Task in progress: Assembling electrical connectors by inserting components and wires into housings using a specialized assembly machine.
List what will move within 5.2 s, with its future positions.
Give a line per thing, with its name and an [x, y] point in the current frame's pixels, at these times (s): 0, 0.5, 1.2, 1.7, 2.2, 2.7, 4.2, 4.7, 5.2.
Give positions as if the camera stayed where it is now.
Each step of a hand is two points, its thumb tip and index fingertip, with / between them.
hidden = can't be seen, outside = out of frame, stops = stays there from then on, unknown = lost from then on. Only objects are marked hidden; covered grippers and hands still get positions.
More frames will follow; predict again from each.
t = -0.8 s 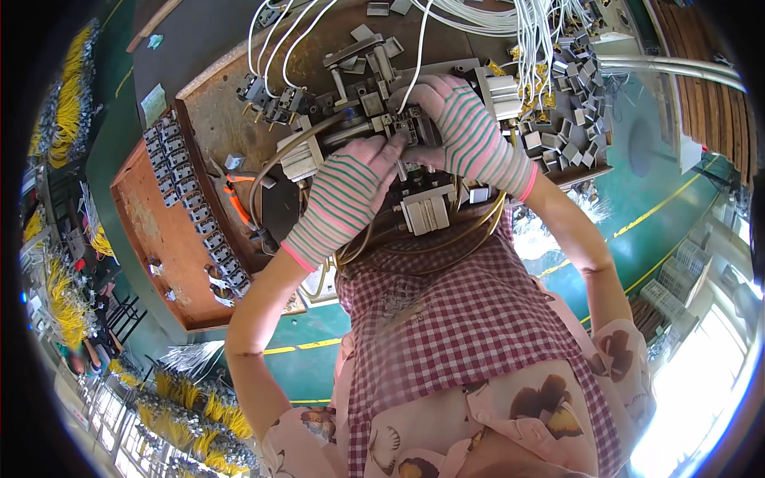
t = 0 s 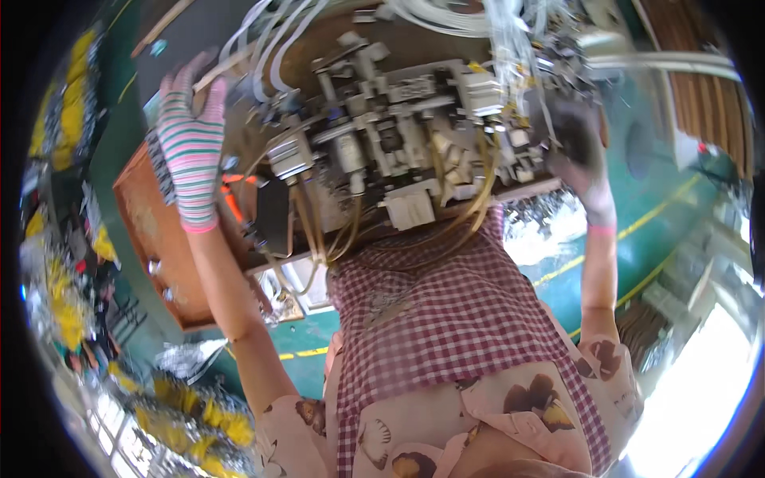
grey connector housing: hidden hidden [348, 173] [393, 183] [402, 161] [397, 130] hidden hidden hidden
white cable with yellow end piece: [546, 117] [546, 106] [443, 105] [427, 105] [411, 79] [413, 61] hidden hidden hidden
grey connector housing: hidden hidden hidden hidden hidden hidden hidden [177, 187] [236, 186]
left hand: [219, 77]/[214, 64] [173, 203]/[176, 200] [361, 210]/[328, 140] [421, 213]/[390, 132] [411, 170]/[391, 135] [387, 173]/[391, 136] [159, 179]/[151, 171] [167, 183]/[167, 183] [224, 206]/[223, 164]
right hand: [547, 158]/[547, 114] [535, 163]/[532, 154] [420, 196]/[426, 139] [413, 202]/[416, 147] [408, 193]/[402, 125] [400, 150]/[396, 98] [548, 116]/[552, 101] [560, 194]/[554, 167] [549, 178]/[541, 169]

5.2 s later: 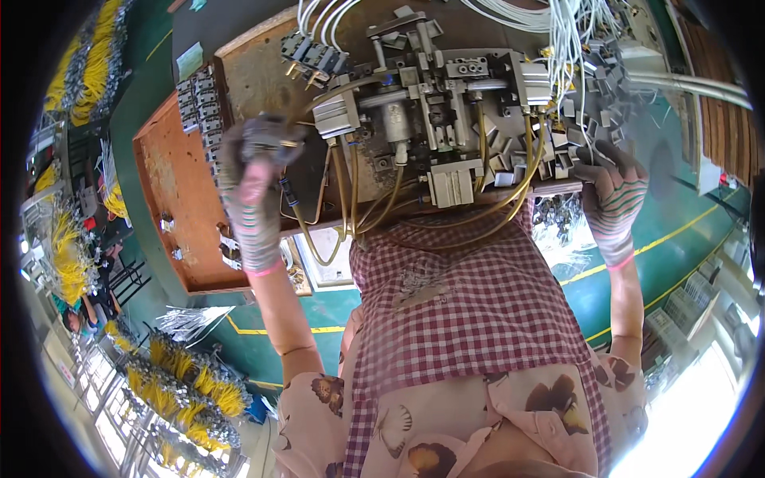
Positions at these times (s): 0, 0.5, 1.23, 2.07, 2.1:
grey connector housing: [270, 141] [451, 164] [458, 172] [441, 106] [441, 106]
white cable with yellow end piece: [585, 125] [505, 98] [470, 86] [472, 44] [472, 43]
left hand: [257, 159]/[257, 119] [466, 204]/[449, 119] [468, 200]/[449, 137] [422, 143]/[435, 113] [421, 144]/[435, 114]
right hand: [583, 175]/[578, 164] [486, 194]/[497, 136] [471, 207]/[462, 130] [444, 123]/[440, 76] [444, 123]/[440, 74]

